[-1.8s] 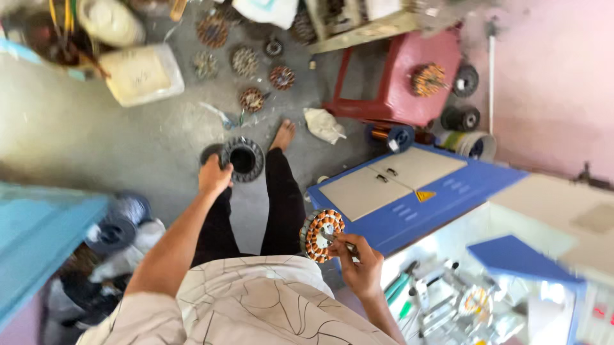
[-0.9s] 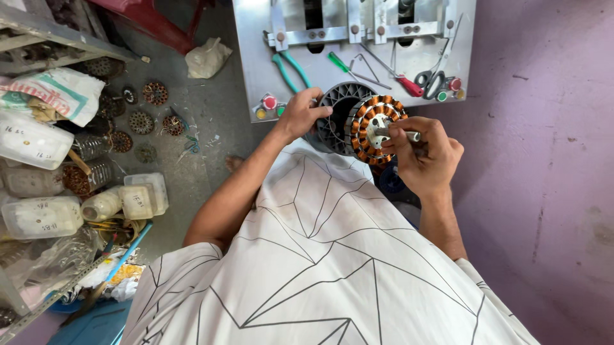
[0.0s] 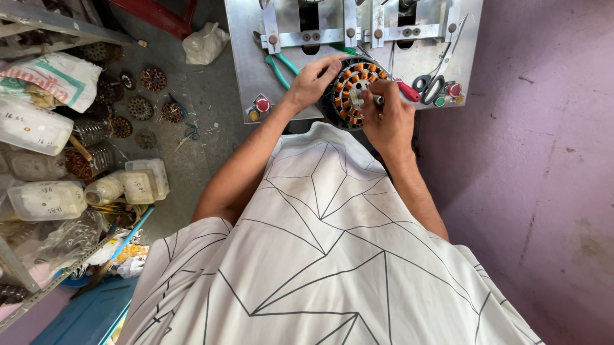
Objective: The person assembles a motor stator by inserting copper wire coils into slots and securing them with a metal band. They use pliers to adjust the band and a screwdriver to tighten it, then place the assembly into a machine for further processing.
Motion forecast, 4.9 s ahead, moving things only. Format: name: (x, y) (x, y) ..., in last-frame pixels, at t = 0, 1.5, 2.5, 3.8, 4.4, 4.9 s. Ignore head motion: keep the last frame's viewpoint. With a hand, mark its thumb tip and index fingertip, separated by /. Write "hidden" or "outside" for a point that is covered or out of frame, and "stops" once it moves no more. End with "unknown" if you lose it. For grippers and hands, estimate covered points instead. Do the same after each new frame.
copper-wound stator with shaft: (359, 94) (355, 34) (348, 56) (329, 87) (332, 91) (337, 78)
black plastic spool: (338, 96) (327, 84) stops
left hand: (340, 63)/(347, 58) (389, 61)/(389, 55) (363, 83)/(370, 82) (332, 85)/(324, 86) (286, 88)/(282, 82) (321, 79)/(323, 45)
right hand: (367, 92)/(373, 90) (488, 84)/(494, 86) (360, 96)/(352, 71) (407, 96)/(415, 77) (322, 131)/(344, 43) (325, 112)/(345, 40)

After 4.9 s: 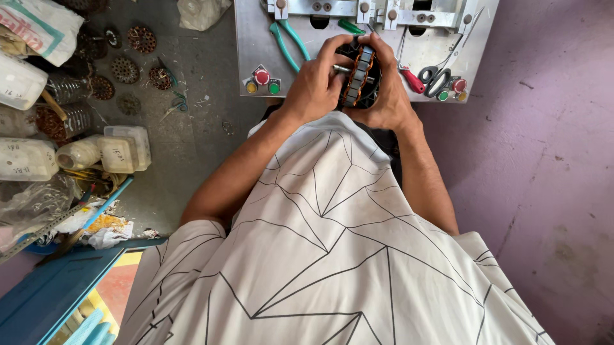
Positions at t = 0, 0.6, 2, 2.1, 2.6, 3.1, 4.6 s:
copper-wound stator with shaft: (360, 76) (395, 51) (395, 46) (384, 50) (345, 67) (350, 76) (380, 71)
left hand: (342, 76)/(349, 39) (312, 54)/(312, 51) (371, 43)/(389, 22) (359, 46)/(375, 24) (305, 50)/(316, 45) (343, 91)/(343, 83) (258, 95)/(244, 76)
right hand: (342, 110)/(375, 36) (366, 77)/(375, 54) (395, 83)/(397, 83) (401, 75)/(407, 75) (374, 72)/(379, 72) (371, 91)/(370, 85) (394, 94)/(404, 93)

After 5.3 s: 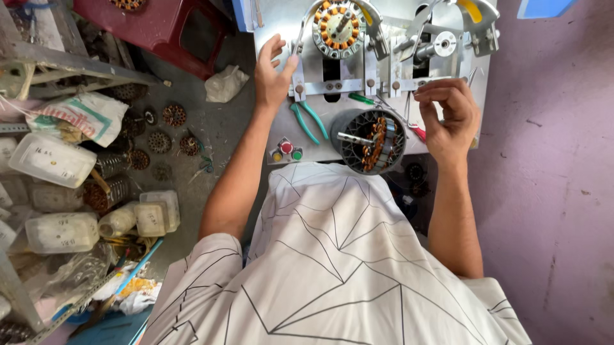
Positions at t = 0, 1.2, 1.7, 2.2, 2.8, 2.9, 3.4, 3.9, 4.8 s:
left hand: (293, 59)/(278, 39) (336, 13)/(334, 5) outside outside (338, 11)/outside outside (336, 2)/outside (306, 152)/(292, 143) (324, 146)/(314, 132)
right hand: (423, 102)/(421, 98) (370, 26)/(376, 23) outside/(381, 3) (384, 7)/(384, 12) (370, 4)/(371, 2) (374, 3)/(376, 3) (409, 26)/(410, 18) (441, 125)/(445, 119) (409, 151)/(406, 142)

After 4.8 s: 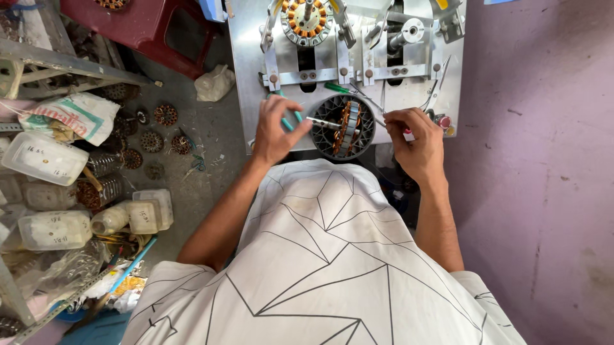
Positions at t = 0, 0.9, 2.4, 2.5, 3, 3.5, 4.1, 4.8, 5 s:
copper-wound stator with shaft: (348, 127) (348, 127) (364, 104) (362, 104) (356, 106) (356, 112) stops
left hand: (310, 126)/(301, 112) (386, 94)/(388, 93) (334, 121)/(334, 119) (334, 121)/(334, 118) (336, 123)/(336, 120) (339, 128)/(339, 123) stops
right hand: (392, 124)/(388, 114) (380, 151)/(371, 139) (372, 114)/(379, 110) (372, 113)/(379, 107) (353, 122)/(351, 116) (352, 130)/(354, 128) stops

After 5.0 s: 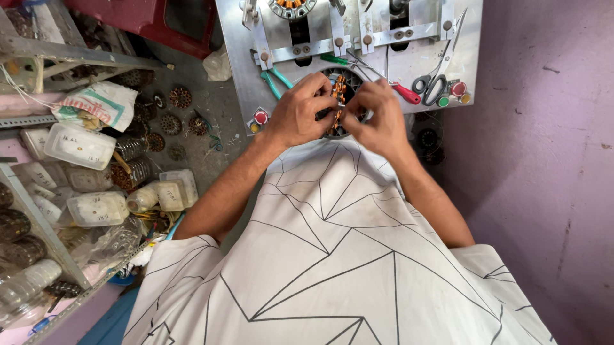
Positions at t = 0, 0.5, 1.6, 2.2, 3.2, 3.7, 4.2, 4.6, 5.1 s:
copper-wound stator with shaft: (337, 100) (337, 101) (339, 111) (342, 104) (356, 95) (359, 93) (370, 93) (370, 93) (365, 95)
left hand: (335, 114)/(332, 108) (335, 114)/(334, 107) (336, 110)/(341, 98) (347, 108)/(350, 99) (333, 107)/(332, 99) (333, 101)/(333, 94) (356, 99)/(357, 89) (357, 96)/(364, 83) (353, 89)/(354, 82)
right hand: (350, 115)/(353, 114) (350, 115)/(354, 114) (363, 115)/(367, 114) (359, 98)/(366, 93) (347, 129)/(384, 84) (359, 104)/(395, 87) (373, 108)/(402, 89) (371, 116)/(401, 92) (367, 117)/(398, 94)

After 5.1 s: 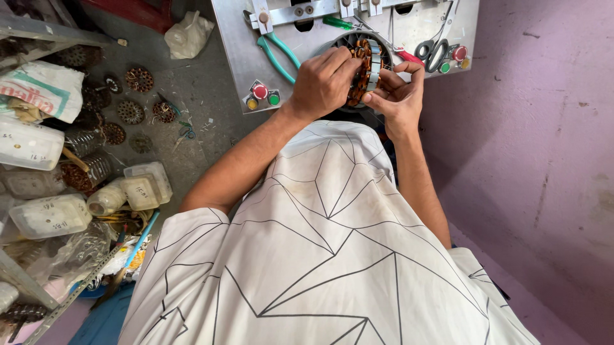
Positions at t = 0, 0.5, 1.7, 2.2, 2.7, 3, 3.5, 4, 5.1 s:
copper-wound stator with shaft: (366, 73) (366, 72) (366, 69) (348, 85) (336, 76) (332, 75) (331, 70) stops
left hand: (354, 67)/(356, 59) (312, 90)/(309, 91) (335, 69)/(333, 71) (350, 65)/(356, 54) (334, 83)/(331, 81) (329, 85)/(325, 83) (324, 88)/(325, 81) (324, 91)/(325, 81) (327, 85)/(327, 79)
right hand: (367, 96)/(398, 71) (358, 94)/(404, 54) (389, 68)/(395, 67) (403, 58)/(410, 55) (396, 81)/(382, 75) (376, 67)/(382, 63) (358, 89)/(351, 80) (342, 82)/(340, 76) (346, 81)/(346, 76)

